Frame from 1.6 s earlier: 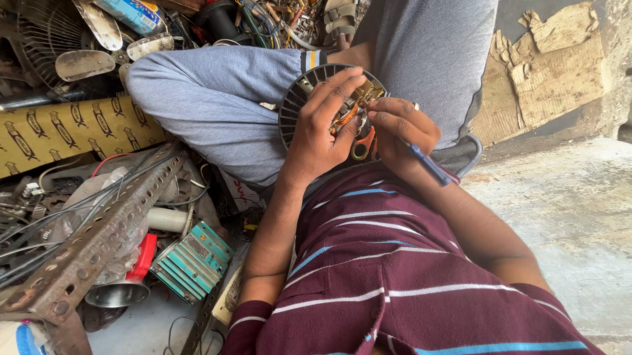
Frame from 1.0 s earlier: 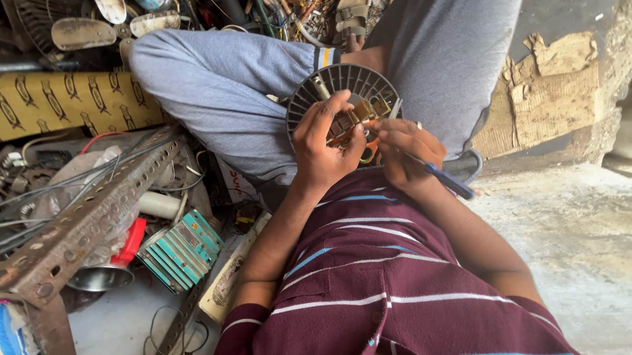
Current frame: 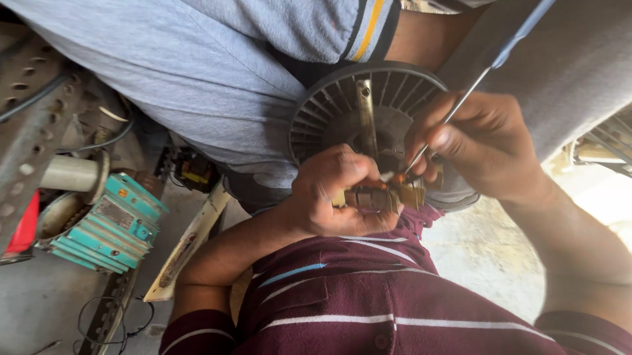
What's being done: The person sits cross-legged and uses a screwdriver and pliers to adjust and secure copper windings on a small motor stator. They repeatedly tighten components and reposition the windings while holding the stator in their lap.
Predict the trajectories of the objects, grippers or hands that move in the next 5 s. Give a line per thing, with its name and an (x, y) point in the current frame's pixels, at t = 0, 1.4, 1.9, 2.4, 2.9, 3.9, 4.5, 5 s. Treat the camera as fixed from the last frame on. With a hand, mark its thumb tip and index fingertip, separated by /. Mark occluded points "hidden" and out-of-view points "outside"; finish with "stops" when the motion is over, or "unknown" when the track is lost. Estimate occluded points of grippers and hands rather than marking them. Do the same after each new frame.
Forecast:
small motor stator with copper windings: (380, 196) (391, 178) (399, 184) (408, 192) (418, 217) (418, 233) (427, 218) (425, 197)
blue-handled screwdriver: (489, 69) (370, 121) (368, 103) (407, 86) (580, 121) (490, 233) (448, 240) (457, 229)
left hand: (403, 209)/(376, 167) (385, 187)/(385, 180) (396, 209)/(372, 179) (396, 209)/(389, 178) (415, 232)/(411, 209) (414, 228)/(424, 222) (420, 218)/(423, 216) (404, 201)/(408, 201)
right hand: (440, 133)/(423, 131) (396, 174)/(395, 172) (385, 160)/(397, 168) (405, 159)/(392, 170) (490, 144)/(492, 150) (447, 199)/(451, 202) (422, 207)/(437, 213) (424, 203)/(437, 201)

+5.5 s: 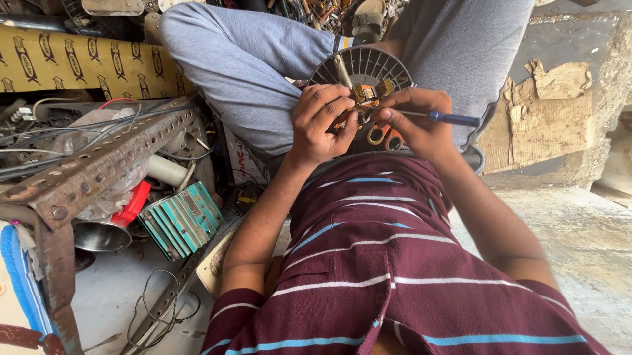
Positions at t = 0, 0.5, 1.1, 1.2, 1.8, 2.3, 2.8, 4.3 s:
small motor stator with copper windings: (357, 103) (357, 103) (368, 108) (370, 108) (367, 104) (363, 109) (358, 107) (355, 102)
blue-handled screwdriver: (428, 115) (420, 77) (394, 53) (385, 47) (365, 39) (366, 43) (378, 43) (427, 100)
right hand: (381, 112)/(382, 110) (381, 100)/(380, 98) (378, 95)/(370, 93) (372, 95)/(369, 93) (367, 95)/(364, 93) (364, 96)/(363, 96) (371, 95)/(368, 95) (406, 110)/(400, 105)

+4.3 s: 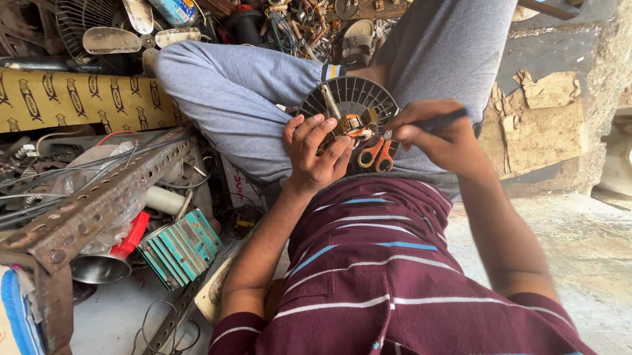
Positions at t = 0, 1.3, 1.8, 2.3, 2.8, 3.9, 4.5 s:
small motor stator with copper windings: (351, 127) (345, 126) (349, 125) (344, 133) (338, 133) (337, 128) (331, 129)
blue-handled screwdriver: (420, 125) (417, 118) (407, 114) (382, 83) (395, 80) (404, 97) (379, 91)
left hand: (354, 142)/(347, 139) (353, 139)/(341, 135) (354, 139)/(342, 135) (352, 145)/(336, 134) (339, 136)/(319, 124) (342, 136)/(320, 124) (336, 142)/(322, 122)
right hand: (399, 136)/(394, 131) (400, 119)/(397, 115) (385, 113)/(388, 109) (353, 94)/(352, 82) (370, 77)/(368, 74) (382, 104)/(392, 82) (360, 102)/(367, 90)

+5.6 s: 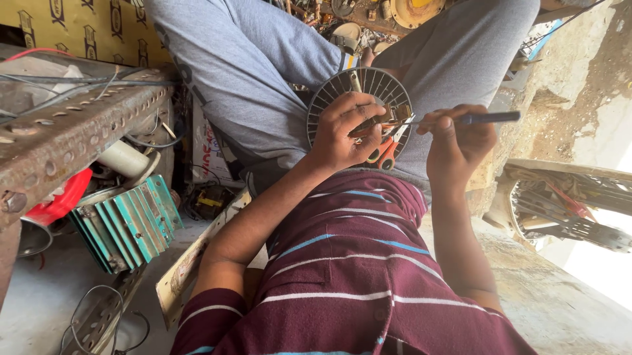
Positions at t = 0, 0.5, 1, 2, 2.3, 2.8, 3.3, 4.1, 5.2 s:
small motor stator with copper windings: (381, 120) (386, 121) (394, 119) (398, 113) (400, 112) (400, 113) (399, 115) (396, 113) (400, 110)
blue-handled screwdriver: (454, 120) (441, 160) (431, 178) (431, 169) (429, 167) (432, 161) (438, 162) (425, 175) (415, 175)
left hand: (378, 125)/(382, 110) (381, 123)/(383, 108) (389, 125)/(399, 109) (396, 119)/(408, 100) (400, 118)/(411, 96) (399, 120)/(413, 97) (400, 121)/(412, 98) (400, 115)/(405, 101) (399, 116)/(406, 98)
right hand: (446, 117)/(451, 111) (430, 149)/(439, 147) (422, 160)/(432, 166) (420, 149)/(428, 155) (420, 147)/(428, 152) (421, 148)/(426, 149) (432, 142)/(439, 143) (417, 156)/(425, 161) (405, 155)/(415, 162)

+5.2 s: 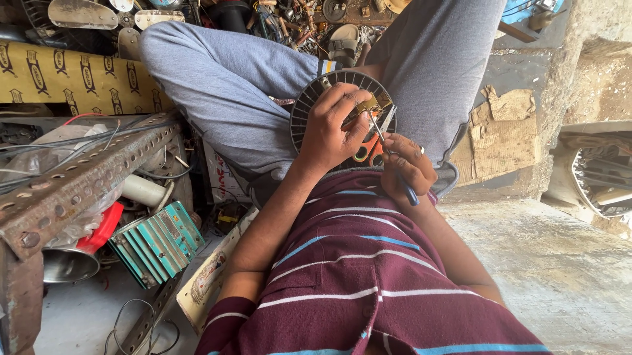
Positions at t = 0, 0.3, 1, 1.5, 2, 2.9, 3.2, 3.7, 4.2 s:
blue-handled screwdriver: (395, 168) (392, 169) (390, 150) (393, 152) (395, 151) (398, 143) (395, 147) (390, 152) (397, 148)
left hand: (364, 114)/(366, 96) (366, 112)/(368, 95) (364, 111)/(361, 103) (364, 115)/(362, 103) (362, 116)/(362, 99) (366, 112)/(375, 82) (366, 110)/(375, 70) (364, 110)/(369, 69) (365, 106)/(368, 64)
right hand: (381, 149)/(392, 155) (384, 149)/(390, 156) (381, 144)/(380, 148) (385, 147)/(389, 154) (386, 147)/(388, 150) (388, 140)/(391, 143) (384, 142)/(385, 146) (377, 145)/(379, 148) (384, 139)/(384, 145)

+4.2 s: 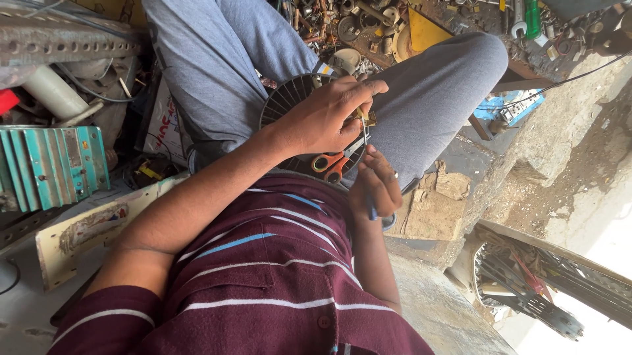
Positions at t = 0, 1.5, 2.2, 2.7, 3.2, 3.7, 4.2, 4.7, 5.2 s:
small motor stator with copper windings: (359, 115) (340, 98) (339, 89) (339, 88) (357, 99) (378, 113) (369, 123) (372, 119) (368, 124)
blue-handled screwdriver: (368, 173) (360, 136) (342, 122) (374, 123) (389, 143) (400, 157) (413, 145) stops
left hand: (359, 119)/(386, 82) (350, 117)/(352, 51) (343, 112)/(342, 63) (342, 110)/(343, 69) (354, 102)/(375, 81) (378, 109)/(407, 83) (381, 110)/(411, 84) (382, 121)/(405, 80) (379, 135)/(396, 89)
right hand: (361, 158)/(359, 163) (355, 121)/(359, 127) (348, 116)/(348, 121) (371, 130)/(381, 127) (440, 182)/(434, 187) (388, 178)/(396, 175) (365, 139)/(379, 135) (366, 145)/(376, 140) (364, 147)/(374, 144)

